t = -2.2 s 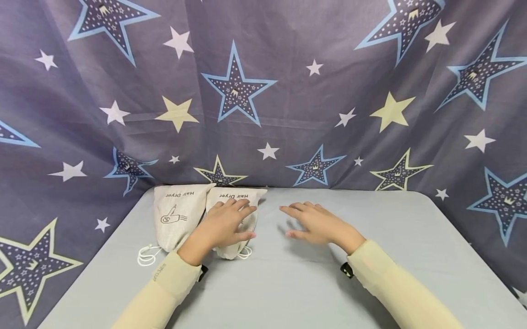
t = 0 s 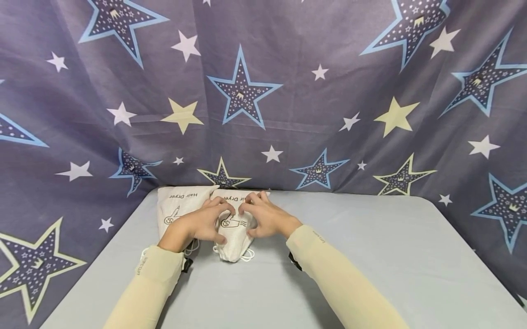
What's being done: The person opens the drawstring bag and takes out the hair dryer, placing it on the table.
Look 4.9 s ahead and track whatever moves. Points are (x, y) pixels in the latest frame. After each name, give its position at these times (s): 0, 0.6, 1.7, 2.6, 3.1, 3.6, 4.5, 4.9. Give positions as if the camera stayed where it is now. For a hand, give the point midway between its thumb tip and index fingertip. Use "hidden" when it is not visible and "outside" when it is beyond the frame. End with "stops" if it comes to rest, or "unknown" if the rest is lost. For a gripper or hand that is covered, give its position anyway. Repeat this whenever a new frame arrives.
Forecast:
beige drawstring hair dryer bag: (236, 220) (238, 221) (240, 221) (260, 220) (268, 220) (278, 220) (292, 220) (296, 220)
left hand: (223, 227) (226, 233) (231, 233) (250, 232) (257, 232) (268, 232) (281, 231) (287, 231)
right hand: (238, 223) (242, 222) (247, 224) (265, 225) (274, 226) (284, 227) (297, 225) (300, 224)

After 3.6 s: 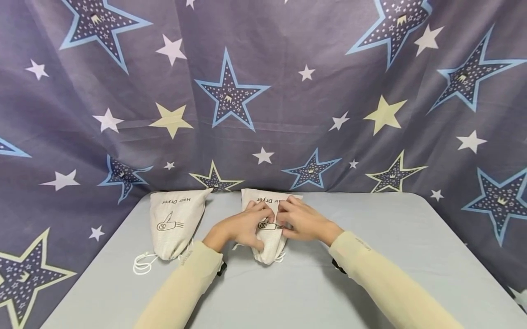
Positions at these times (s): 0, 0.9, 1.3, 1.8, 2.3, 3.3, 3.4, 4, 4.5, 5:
beige drawstring hair dryer bag: (270, 222) (284, 222) (288, 221) (296, 221) (307, 220) (326, 218) (328, 218) (334, 217) stops
left hand: (260, 234) (274, 232) (280, 233) (287, 232) (298, 232) (319, 230) (321, 230) (327, 229) (324, 227) (318, 227)
right hand: (276, 228) (289, 227) (293, 225) (302, 226) (313, 225) (335, 223) (336, 223) (343, 221) stops

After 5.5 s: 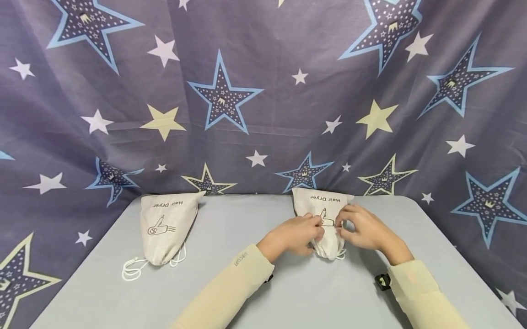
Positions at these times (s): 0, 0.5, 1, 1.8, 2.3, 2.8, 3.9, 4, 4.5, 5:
beige drawstring hair dryer bag: (325, 219) (325, 220) (325, 219) (325, 212) (325, 208) stops
left hand: (307, 245) (312, 245) (309, 245) (313, 223) (314, 218) (311, 219) (319, 214) stops
right hand: (330, 227) (329, 229) (327, 231) (328, 227) (329, 226) (332, 219) (332, 217) (332, 218) (333, 216) (335, 214)

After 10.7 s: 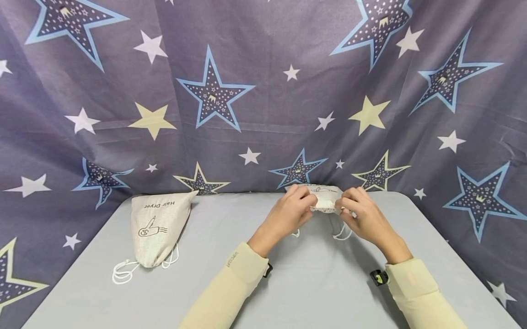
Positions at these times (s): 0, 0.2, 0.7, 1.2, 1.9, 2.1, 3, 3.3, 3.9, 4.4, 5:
left hand: (301, 207) (301, 206) (298, 203) (298, 204) (295, 203) (297, 204) (293, 203) (292, 203) (291, 204) (292, 207) (294, 214)
right hand: (333, 209) (333, 209) (334, 206) (337, 207) (337, 206) (336, 206) (341, 205) stops

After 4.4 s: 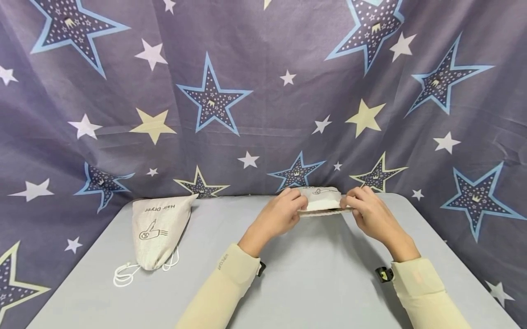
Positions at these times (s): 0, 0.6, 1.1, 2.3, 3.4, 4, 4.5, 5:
beige drawstring hair dryer bag: (320, 200) (319, 205) (319, 209) (319, 222) stops
left hand: (290, 208) (293, 216) (293, 223) (291, 247) (290, 238) (290, 235) stops
right hand: (344, 206) (342, 207) (340, 214) (335, 253) (334, 242) (332, 245) (315, 255) (313, 244)

